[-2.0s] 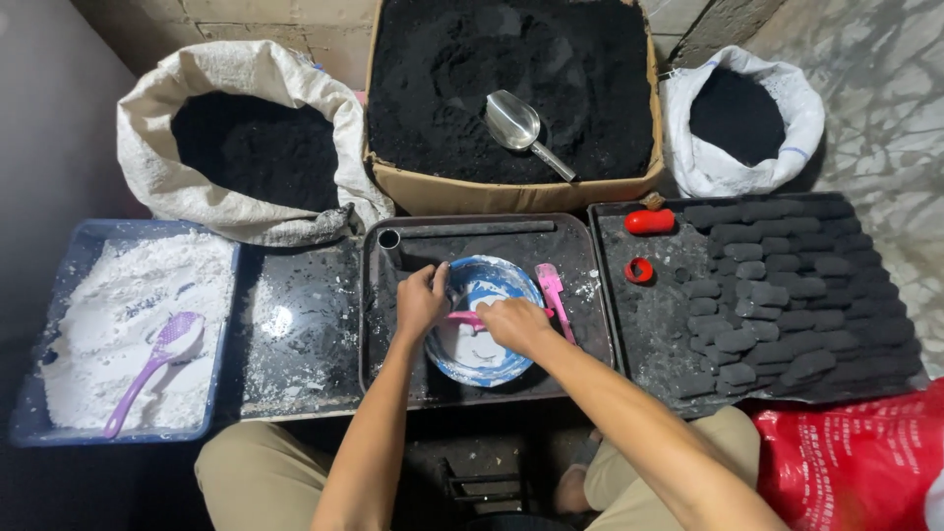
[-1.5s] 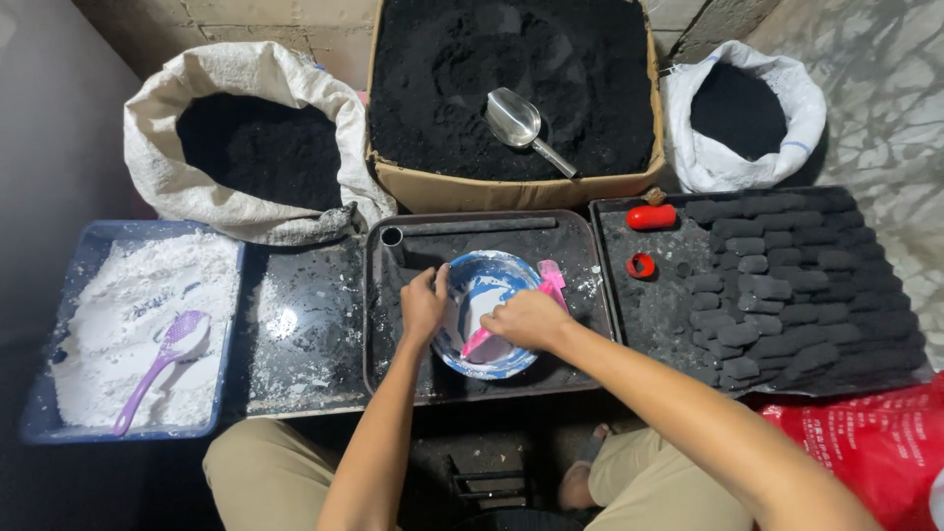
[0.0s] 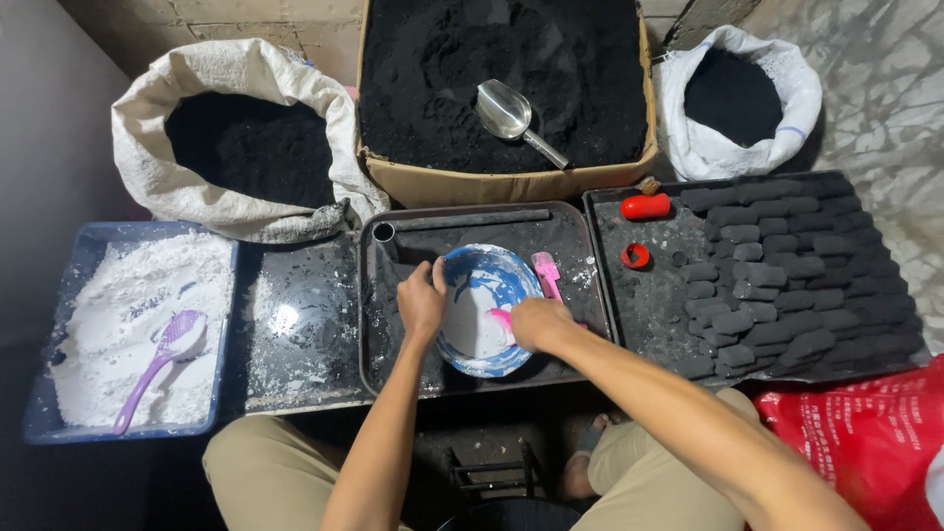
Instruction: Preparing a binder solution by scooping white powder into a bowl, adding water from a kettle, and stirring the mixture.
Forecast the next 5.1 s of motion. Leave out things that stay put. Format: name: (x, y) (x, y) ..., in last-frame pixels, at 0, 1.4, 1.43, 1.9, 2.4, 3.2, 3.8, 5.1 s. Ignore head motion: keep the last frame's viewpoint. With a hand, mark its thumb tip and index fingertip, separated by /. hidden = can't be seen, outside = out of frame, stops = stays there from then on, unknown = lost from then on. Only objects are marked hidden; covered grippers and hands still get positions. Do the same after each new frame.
pink spatula: (503, 319) (500, 310) (501, 310) (508, 274) (471, 311) (461, 310) (485, 306) (503, 330)
left hand: (440, 261)/(438, 281) (449, 252)/(443, 266) (449, 252)/(443, 267) (450, 249)/(446, 266) (458, 252)/(448, 272) (457, 255)/(450, 275) (465, 255)/(454, 275) (458, 261)/(448, 278)
right hand: (528, 330)/(529, 335) (519, 324)/(518, 308) (517, 321)/(517, 306) (530, 282)/(522, 270) (500, 317)/(486, 304) (483, 314)/(470, 299) (507, 293)/(503, 292) (521, 341)/(526, 347)

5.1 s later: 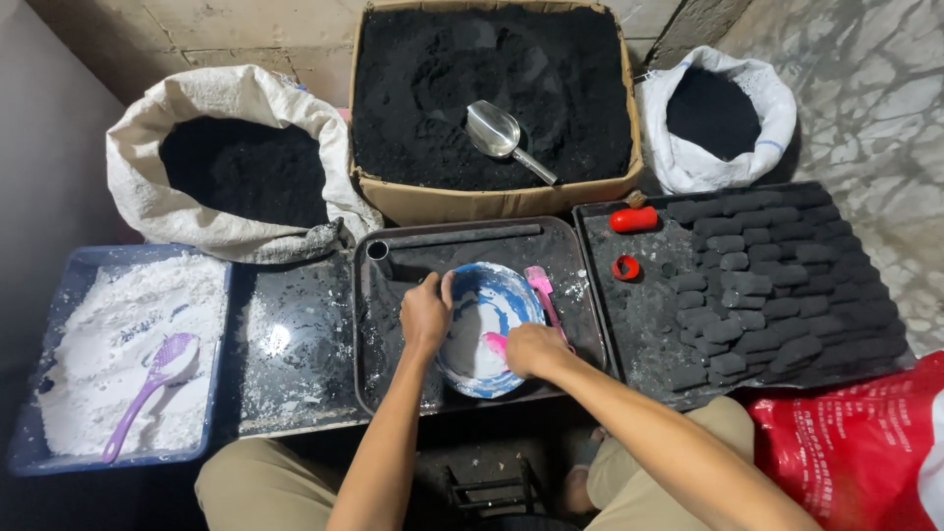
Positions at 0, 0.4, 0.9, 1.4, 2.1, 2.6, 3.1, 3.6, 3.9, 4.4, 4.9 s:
pink spatula: (499, 344) (481, 348) (486, 326) (510, 313) (457, 338) (477, 355) (474, 284) (503, 287) (509, 306) (505, 324) (489, 346)
right hand: (517, 354)/(521, 360) (497, 361)/(503, 363) (515, 330)/(510, 324) (527, 330)/(523, 312) (484, 346)/(475, 332) (499, 345)/(492, 344) (496, 275)/(494, 273) (531, 289)/(529, 291) (533, 312)/(540, 323) (529, 329)/(534, 338) (510, 355)/(512, 355)

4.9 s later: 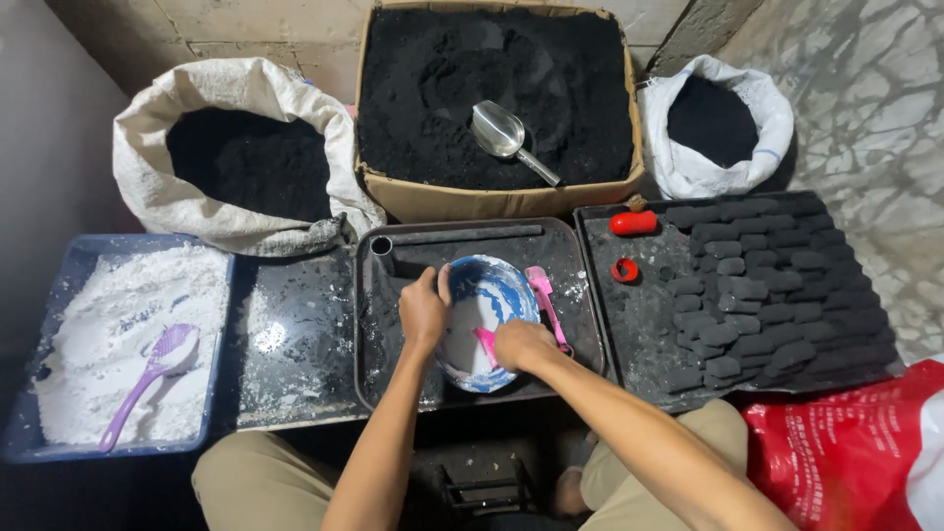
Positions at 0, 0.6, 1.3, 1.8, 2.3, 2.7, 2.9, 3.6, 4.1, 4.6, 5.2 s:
pink spatula: (488, 344) (475, 341) (487, 334) (504, 341) (510, 337) (511, 335) (511, 335) (506, 334) (480, 347) (468, 324) (497, 298)
right hand: (509, 353)/(511, 354) (498, 348)/(496, 351) (511, 347)/(507, 338) (525, 353)/(522, 341) (532, 352)/(530, 340) (532, 353)/(525, 339) (534, 352)/(527, 338) (525, 357)/(516, 337) (510, 364)/(492, 346) (500, 334)/(478, 326) (524, 299)/(517, 296)

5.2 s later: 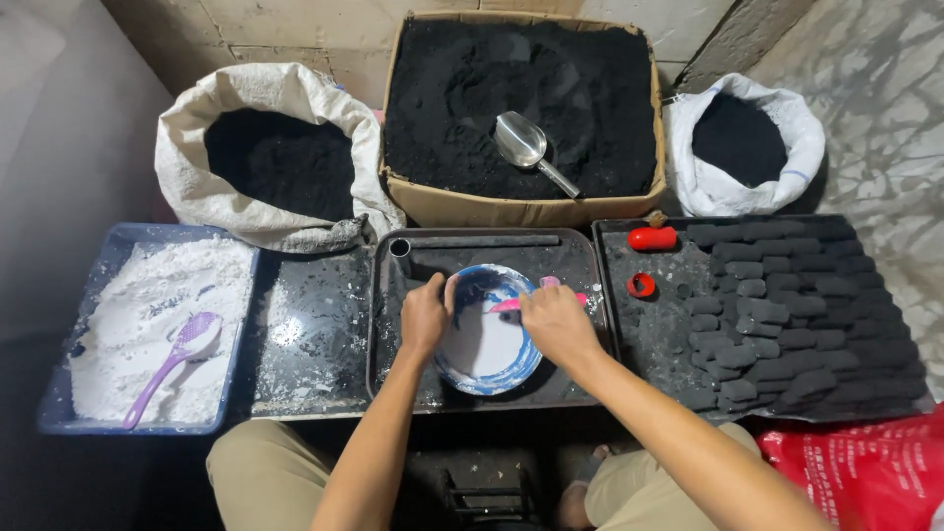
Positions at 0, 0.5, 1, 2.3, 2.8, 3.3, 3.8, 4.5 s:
pink spatula: (510, 305) (509, 317) (508, 333) (487, 340) (488, 343) (479, 350) (503, 333) (479, 302)
right hand: (537, 308)/(530, 304) (533, 329)/(535, 347) (542, 350)/(538, 364) (503, 341)/(505, 345) (503, 355)/(506, 346) (506, 362)/(500, 353) (533, 347)/(525, 338) (508, 314)/(499, 304)

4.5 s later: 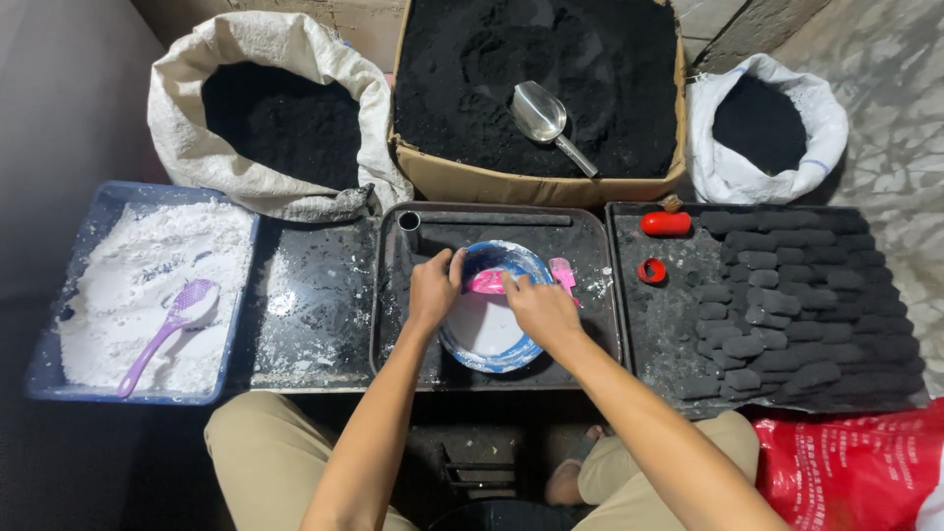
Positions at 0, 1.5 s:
pink spatula: (491, 282) (516, 290)
right hand: (521, 296)/(511, 285) (542, 294)/(525, 276)

